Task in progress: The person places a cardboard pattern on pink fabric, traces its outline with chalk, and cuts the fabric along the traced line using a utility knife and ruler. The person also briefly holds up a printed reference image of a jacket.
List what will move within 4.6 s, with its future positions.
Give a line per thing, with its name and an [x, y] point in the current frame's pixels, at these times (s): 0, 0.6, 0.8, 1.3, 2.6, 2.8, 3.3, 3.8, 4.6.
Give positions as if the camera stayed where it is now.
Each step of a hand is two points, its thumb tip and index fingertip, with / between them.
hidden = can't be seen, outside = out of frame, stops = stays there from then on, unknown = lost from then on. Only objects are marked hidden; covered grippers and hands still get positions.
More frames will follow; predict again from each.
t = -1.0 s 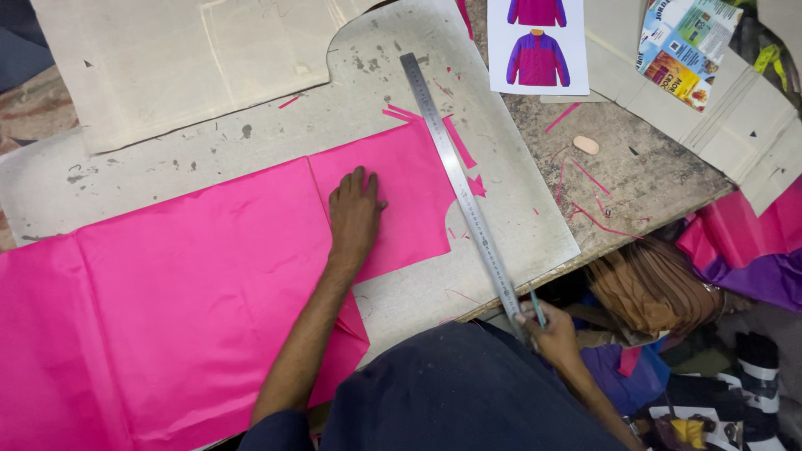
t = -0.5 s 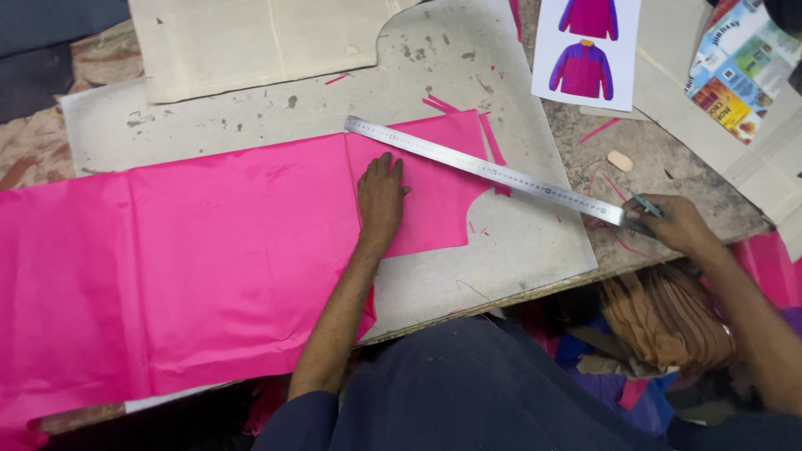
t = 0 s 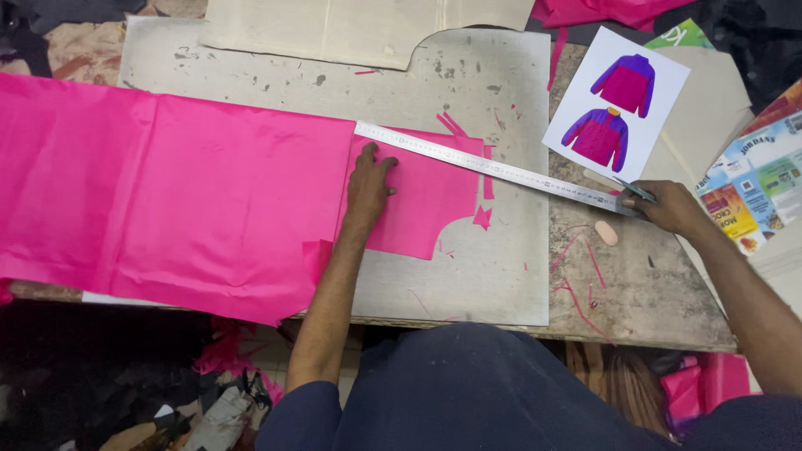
long steel ruler: [504, 170] [498, 154] [496, 156] [493, 159] [505, 156] [495, 156] [503, 154] [504, 154] [502, 148]
teal utility knife: [638, 190] [619, 153] [615, 156] [610, 158] [550, 144] [492, 133] [372, 123] [366, 123] [519, 142]
left hand: [390, 193]/[394, 160] [383, 192]/[385, 159] [381, 193]/[382, 162] [377, 197]/[379, 166] [377, 198]/[379, 150] [378, 195]/[384, 144] [377, 169]/[396, 140] [378, 168]/[395, 140] [379, 164]/[393, 131]
right hand: [622, 201]/[620, 192] [609, 165]/[604, 154] [607, 168]/[605, 161] [604, 172]/[601, 171] [558, 149]/[552, 139] [497, 142]/[488, 130] [384, 125]/[372, 122] [376, 125]/[364, 123] [540, 157]/[526, 137]

